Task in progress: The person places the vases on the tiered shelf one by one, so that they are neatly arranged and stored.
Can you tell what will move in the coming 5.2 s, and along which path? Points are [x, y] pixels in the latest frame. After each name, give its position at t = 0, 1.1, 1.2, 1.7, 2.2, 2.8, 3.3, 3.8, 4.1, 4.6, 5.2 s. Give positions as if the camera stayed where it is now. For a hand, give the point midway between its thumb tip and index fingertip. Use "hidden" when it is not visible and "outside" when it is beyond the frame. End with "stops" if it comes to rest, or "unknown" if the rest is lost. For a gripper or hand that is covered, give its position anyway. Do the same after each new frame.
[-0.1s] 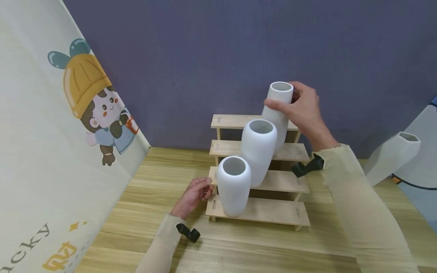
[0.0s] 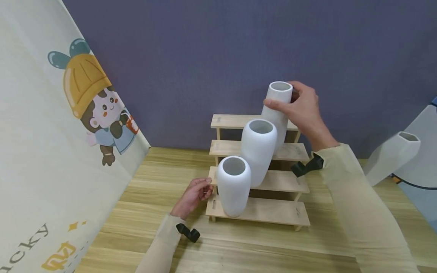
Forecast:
left hand: [213, 184] [223, 174] [222, 176] [218, 181] stops
right hand: [275, 93] [279, 82] [281, 82] [305, 82] [337, 83] [377, 94] [415, 105] [420, 123] [414, 129] [404, 140] [400, 141]

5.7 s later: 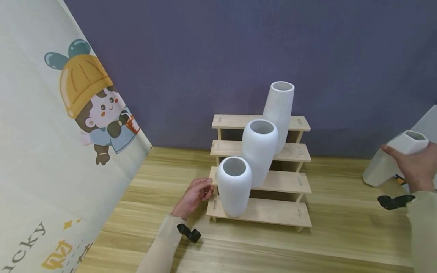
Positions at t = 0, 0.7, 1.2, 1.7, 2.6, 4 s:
white faceted vase: [392, 159] [397, 149] [396, 135] [393, 121] [380, 106] hidden
left hand: [213, 185] [214, 185] [214, 185] [214, 185] [205, 191] unknown
right hand: [412, 144] [420, 133] [422, 115] [417, 97] [407, 79] unknown

